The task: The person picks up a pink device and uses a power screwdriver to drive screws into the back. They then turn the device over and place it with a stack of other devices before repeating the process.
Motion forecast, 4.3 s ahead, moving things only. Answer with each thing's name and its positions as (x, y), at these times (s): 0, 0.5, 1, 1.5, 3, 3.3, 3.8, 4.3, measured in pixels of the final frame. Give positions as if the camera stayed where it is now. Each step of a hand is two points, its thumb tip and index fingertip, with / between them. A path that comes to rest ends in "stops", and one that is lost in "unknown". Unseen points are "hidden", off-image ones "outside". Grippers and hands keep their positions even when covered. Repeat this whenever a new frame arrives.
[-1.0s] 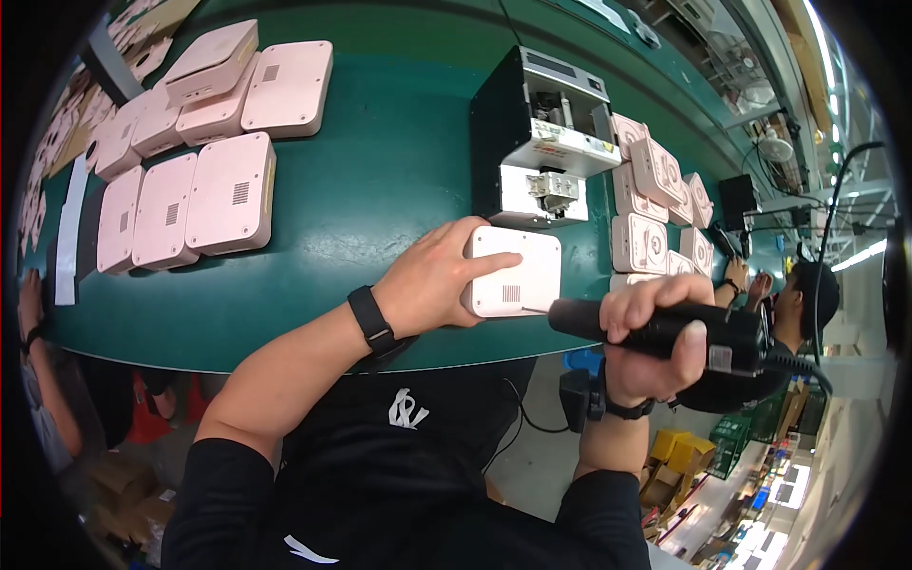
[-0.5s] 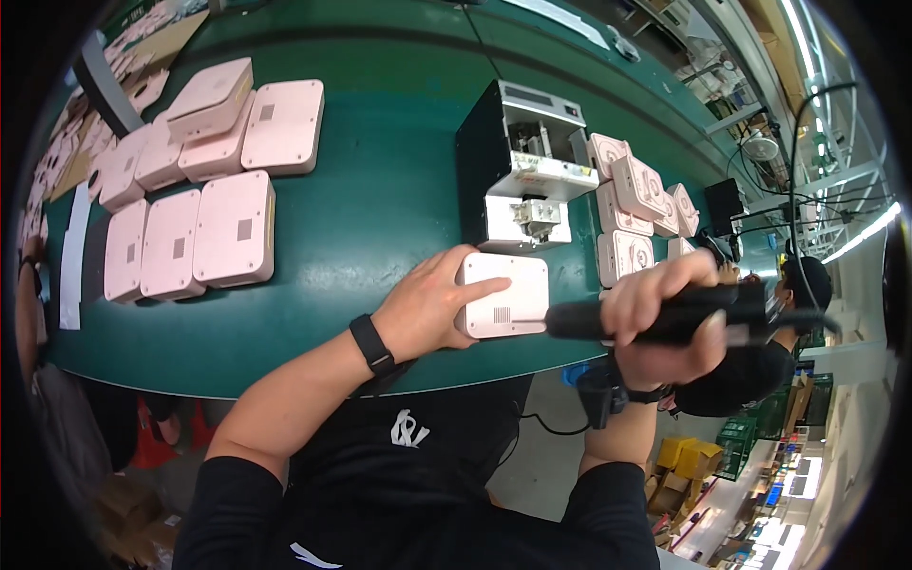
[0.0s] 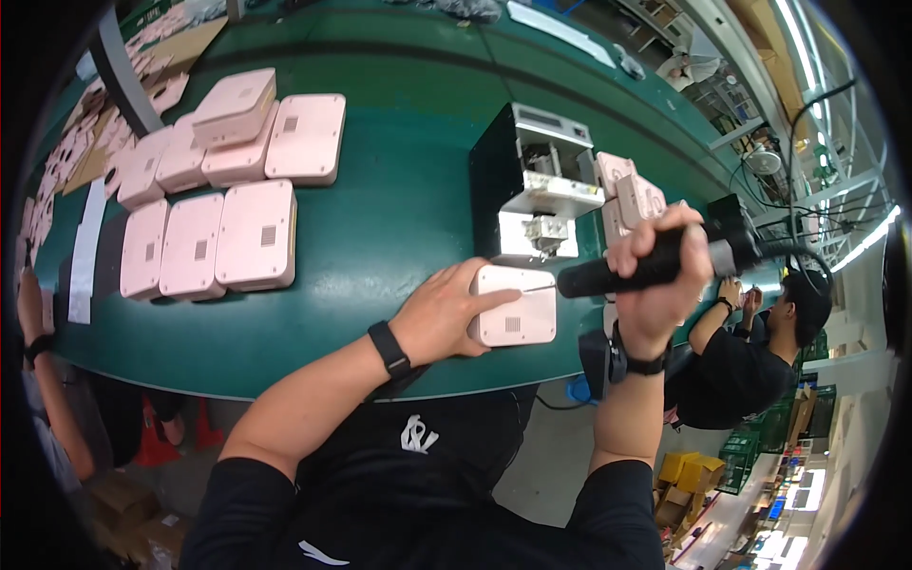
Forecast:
black power screwdriver: (656, 264) (611, 337) (615, 331) (669, 382) (621, 455) (625, 438) (646, 345) (686, 252)
pink square device: (514, 305) (515, 305) (516, 301) (480, 321) (660, 258) (660, 258) (660, 258) hidden
pink square device: (256, 234) (256, 234) (256, 234) (256, 234) (256, 234) (256, 234) (381, 273) (491, 327)
left hand: (481, 343)/(517, 295) (484, 340)/(517, 293) (489, 340)/(520, 292) (458, 312)/(446, 306) (614, 296)/(639, 248) (461, 306)/(472, 258) (384, 345)/(378, 276) (450, 363)/(491, 317)
right hand: (700, 231)/(667, 220) (651, 346)/(614, 302) (668, 344)/(624, 295) (705, 375)/(675, 351) (634, 449)/(625, 438) (655, 427)/(639, 417) (670, 336)/(665, 307) (698, 215)/(687, 212)

